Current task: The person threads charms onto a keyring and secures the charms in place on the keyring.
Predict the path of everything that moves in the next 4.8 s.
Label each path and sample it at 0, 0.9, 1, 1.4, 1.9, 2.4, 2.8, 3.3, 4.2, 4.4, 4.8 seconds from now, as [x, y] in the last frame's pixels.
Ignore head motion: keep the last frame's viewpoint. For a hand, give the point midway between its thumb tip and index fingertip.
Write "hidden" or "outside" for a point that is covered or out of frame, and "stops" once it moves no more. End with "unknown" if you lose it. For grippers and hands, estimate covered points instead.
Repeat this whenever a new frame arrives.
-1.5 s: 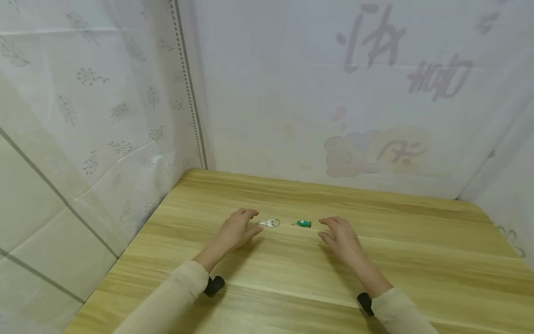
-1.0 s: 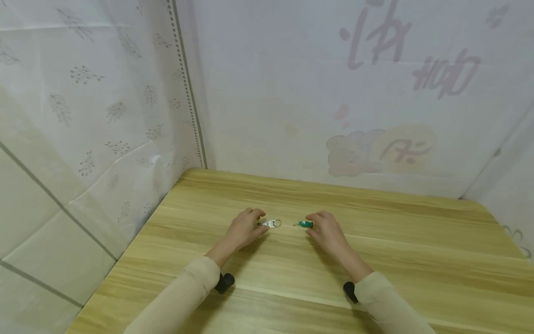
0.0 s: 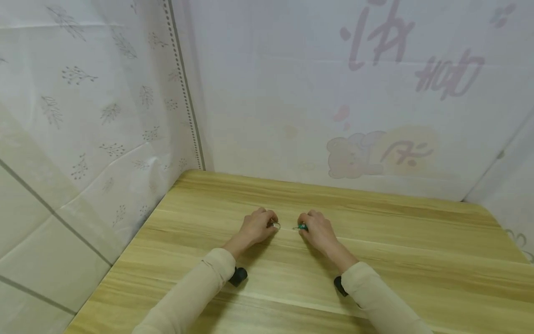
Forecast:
metal keyring with silver key: [275, 225] [275, 228] [275, 228] [279, 232] [288, 237] [292, 241] [293, 242] [293, 241] [295, 237] stops
small green charm: [303, 226] [307, 230] [307, 230] [309, 240] [307, 245] [306, 249] [305, 251] [304, 251] hidden hidden hidden
left hand: [270, 228] [271, 230] [271, 230] [272, 230] [280, 235] [284, 239] [284, 239] [286, 239] [284, 234] stops
right hand: [293, 231] [296, 234] [296, 233] [298, 235] [293, 238] [291, 242] [290, 243] [290, 243] [293, 240] stops

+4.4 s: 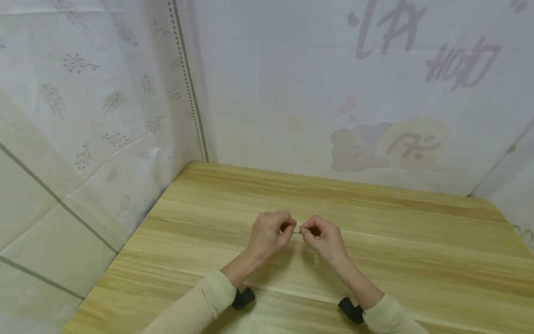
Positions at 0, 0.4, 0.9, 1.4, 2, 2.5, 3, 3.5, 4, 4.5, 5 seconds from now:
left hand: [287, 227] [288, 225] [293, 226] [292, 226] [292, 225] [295, 228] stops

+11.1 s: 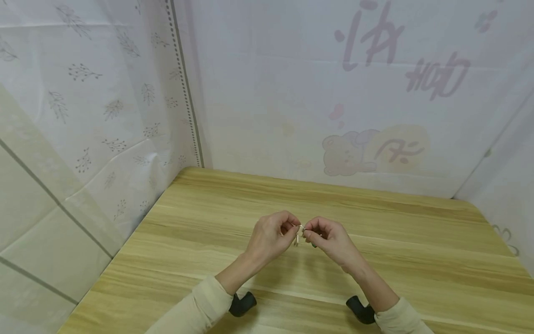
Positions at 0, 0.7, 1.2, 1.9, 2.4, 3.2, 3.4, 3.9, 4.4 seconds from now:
metal keyring with silver key: [299, 235] [300, 237] [300, 235] [299, 236] [296, 234] [290, 224] [287, 227] stops
small green charm: hidden hidden hidden hidden [310, 232] [305, 223] [303, 226] [298, 231] [297, 230]
left hand: [291, 229] [295, 230] [292, 230] [291, 230] [288, 231] [281, 222] [281, 224] [278, 228] [277, 228]

